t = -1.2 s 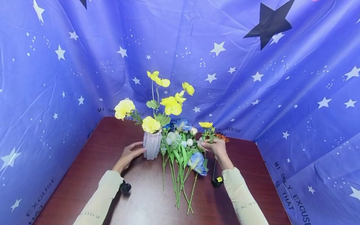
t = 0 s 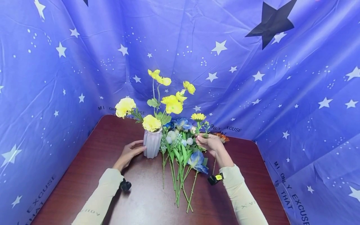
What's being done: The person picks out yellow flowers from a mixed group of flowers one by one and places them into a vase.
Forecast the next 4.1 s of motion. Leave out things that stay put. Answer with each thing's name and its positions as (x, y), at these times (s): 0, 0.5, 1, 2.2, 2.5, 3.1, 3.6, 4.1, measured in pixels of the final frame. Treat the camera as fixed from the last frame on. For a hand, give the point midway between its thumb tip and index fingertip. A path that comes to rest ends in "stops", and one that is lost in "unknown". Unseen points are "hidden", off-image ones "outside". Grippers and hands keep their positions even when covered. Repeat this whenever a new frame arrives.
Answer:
yellow sunflower: (199, 121) (195, 124) (191, 123) (192, 116) (193, 113) (198, 114) (194, 111) (189, 113)
right hand: (202, 136) (199, 140) (196, 140) (192, 135) (191, 133) (186, 127) (182, 119) (177, 119)

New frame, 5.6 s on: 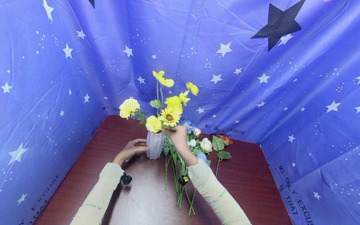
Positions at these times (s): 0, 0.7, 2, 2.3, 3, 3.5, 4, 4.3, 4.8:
yellow sunflower: (169, 118) (172, 116) (171, 120) (169, 124) (172, 125) stops
right hand: (167, 128) (168, 128) (169, 128) (168, 130) (170, 126) (168, 129) (168, 132) (168, 133) (184, 132)

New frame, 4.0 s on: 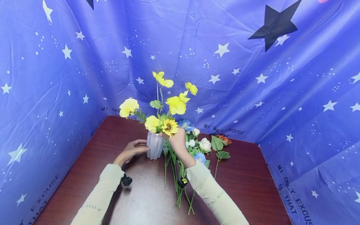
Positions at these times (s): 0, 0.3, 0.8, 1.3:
left hand: (152, 146) (152, 146) (148, 140) (138, 130)
right hand: (167, 132) (167, 133) (183, 132) (203, 128)

